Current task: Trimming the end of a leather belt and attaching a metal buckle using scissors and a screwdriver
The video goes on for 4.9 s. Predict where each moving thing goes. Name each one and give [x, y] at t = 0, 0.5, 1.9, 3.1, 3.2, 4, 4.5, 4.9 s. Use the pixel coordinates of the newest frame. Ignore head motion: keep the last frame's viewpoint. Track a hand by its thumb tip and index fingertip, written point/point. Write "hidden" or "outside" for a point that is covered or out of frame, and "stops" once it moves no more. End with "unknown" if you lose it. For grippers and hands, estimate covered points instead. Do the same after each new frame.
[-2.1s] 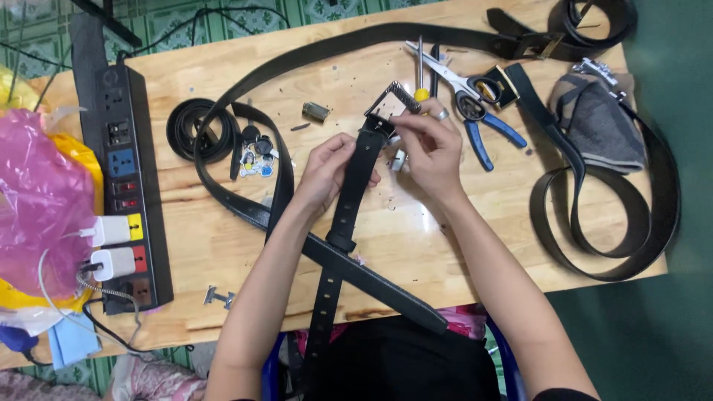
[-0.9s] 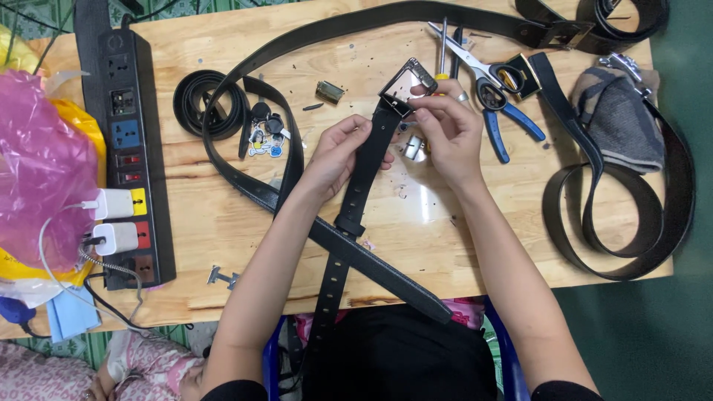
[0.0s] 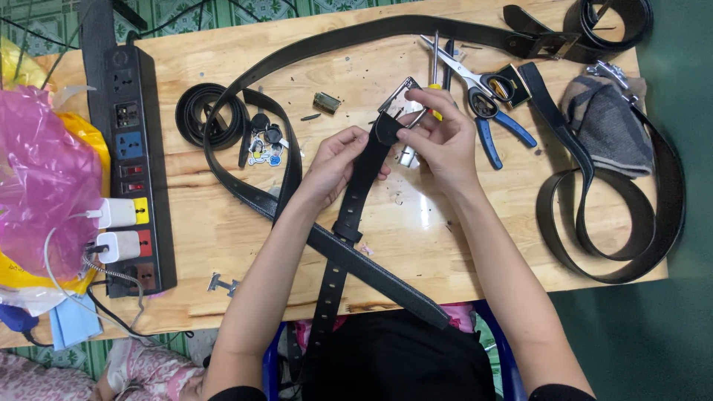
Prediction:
rectangular metal pin buckle: [404, 102] [407, 102] [397, 107] [391, 103] [392, 102] [400, 99] [399, 101] [370, 98]
left hand: [368, 135]/[378, 143] [370, 140]/[379, 148] [375, 141]/[383, 153] [370, 140]/[378, 146] [370, 139]/[378, 145] [371, 142]/[378, 147] [377, 147]/[377, 150] [364, 135]/[364, 138]
right hand: [395, 134]/[411, 91] [389, 145]/[395, 124] [405, 130]/[403, 111] [385, 148]/[387, 132] [385, 147]/[387, 133] [386, 151]/[388, 138] [381, 153]/[384, 141] [399, 138]/[398, 127]

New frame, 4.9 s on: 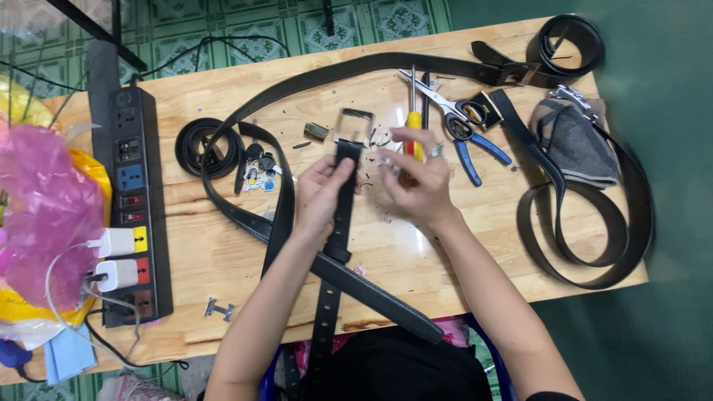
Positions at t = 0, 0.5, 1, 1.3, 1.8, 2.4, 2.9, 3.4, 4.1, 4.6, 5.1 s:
black leather belt strap with punched holes: [341, 218] [331, 213] [332, 213] [334, 213] [333, 212] [333, 212] [329, 207] [327, 206] [327, 207] [331, 209] [333, 210]
rectangular metal pin buckle: [354, 126] [323, 118] [328, 122] [333, 124] [334, 123] [336, 123] [334, 121] [334, 120] [334, 120] [339, 122] [341, 124]
yellow and red screwdriver: [413, 123] [413, 123] [413, 123] [413, 123] [413, 123] [413, 123] [413, 123] [411, 124] [413, 127] [405, 152] [408, 170]
left hand: [351, 159]/[351, 162] [326, 150]/[328, 152] [330, 154]/[332, 157] [335, 154]/[338, 159] [337, 153]/[338, 158] [339, 155]/[338, 158] [336, 152]/[336, 155] [335, 150]/[336, 153] [335, 151]/[336, 154] [339, 151]/[340, 155] [341, 154]/[341, 157]
right hand: [383, 161]/[380, 151] [424, 133]/[417, 135] [406, 166]/[406, 165] [406, 178]/[410, 171] [399, 176]/[402, 172] [426, 98]/[424, 92] [414, 63]/[409, 56] [410, 67]/[406, 63] [408, 73]/[405, 63] [426, 96]/[427, 90] [434, 142]/[434, 154]

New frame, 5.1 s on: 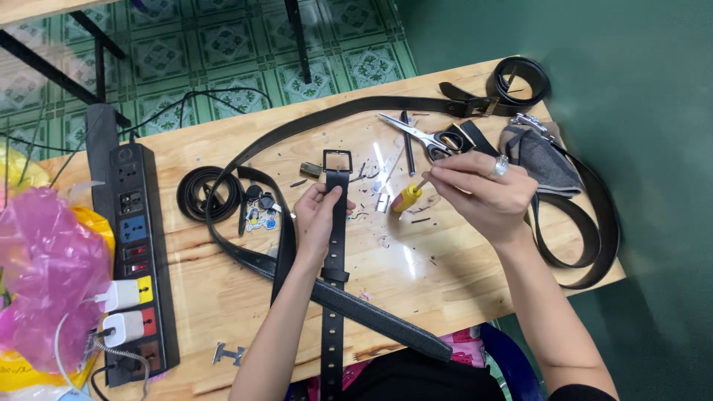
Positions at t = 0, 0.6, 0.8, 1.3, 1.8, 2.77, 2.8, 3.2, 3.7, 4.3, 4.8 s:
black leather belt strap with punched holes: [336, 239] [337, 238] [337, 240] [338, 240] [336, 240] [331, 263] stops
rectangular metal pin buckle: [338, 160] [337, 160] [338, 160] [339, 160] [338, 157] [322, 150] [323, 149] [327, 151] [323, 152] [309, 154] [305, 154]
yellow and red screwdriver: [412, 193] [410, 189] [410, 190] [406, 191] [402, 186] [389, 218] [389, 218] [390, 218] [390, 207] [384, 201] [380, 196]
left hand: [340, 187]/[340, 190] [340, 187]/[341, 189] [341, 187]/[342, 190] [343, 187]/[342, 189] [343, 191]/[341, 189] [329, 186]/[328, 183] [329, 186]/[328, 183] [331, 188]/[333, 185] [326, 189]/[326, 185] [319, 189]/[318, 184] [317, 190]/[315, 185]
right hand: [429, 168]/[432, 178] [427, 162]/[429, 172] [423, 164]/[421, 176] [408, 176]/[421, 170] [388, 197]/[401, 168] [393, 235]/[378, 210] [393, 235]/[378, 210] [393, 236]/[377, 209] [401, 224]/[394, 207] [393, 210]/[398, 196] [393, 211]/[397, 193]

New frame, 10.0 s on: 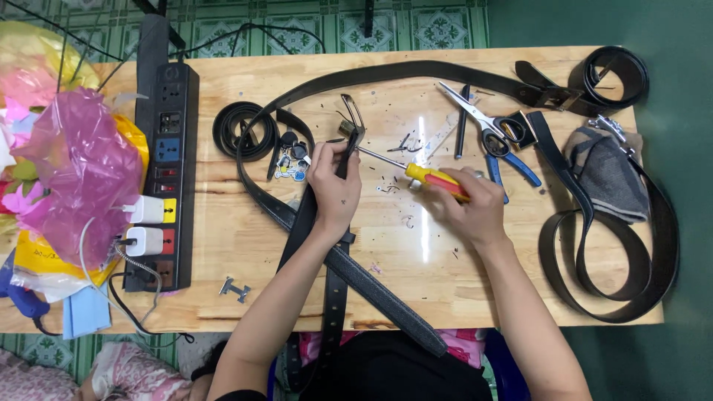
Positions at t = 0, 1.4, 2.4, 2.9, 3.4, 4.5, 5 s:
right hand: [428, 188]/[440, 175] [425, 195]/[436, 185] [422, 198]/[436, 180] [424, 191]/[439, 176] [423, 197]/[437, 185] [425, 198]/[441, 185] [418, 201]/[431, 183]

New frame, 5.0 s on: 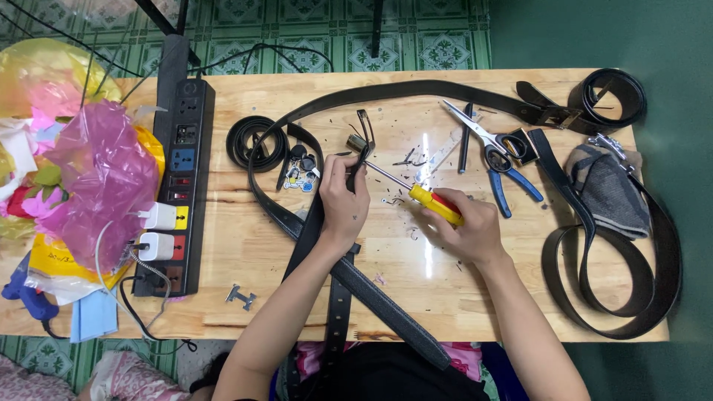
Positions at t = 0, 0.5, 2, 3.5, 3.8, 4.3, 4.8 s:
black leather belt strap with punched holes: [352, 247] [351, 248] [351, 246] [356, 212] stops
left hand: [358, 165]/[358, 165] [358, 166]/[358, 167] [358, 165]/[358, 168] [359, 150]/[364, 154] [364, 154]/[367, 157] [365, 153]/[365, 161] [358, 151]/[361, 163]
right hand: [421, 212]/[433, 194] [426, 206]/[435, 192] [428, 203]/[427, 191] [425, 205]/[438, 192] [438, 199]/[440, 193] [438, 203]/[435, 201] [422, 213]/[433, 199]

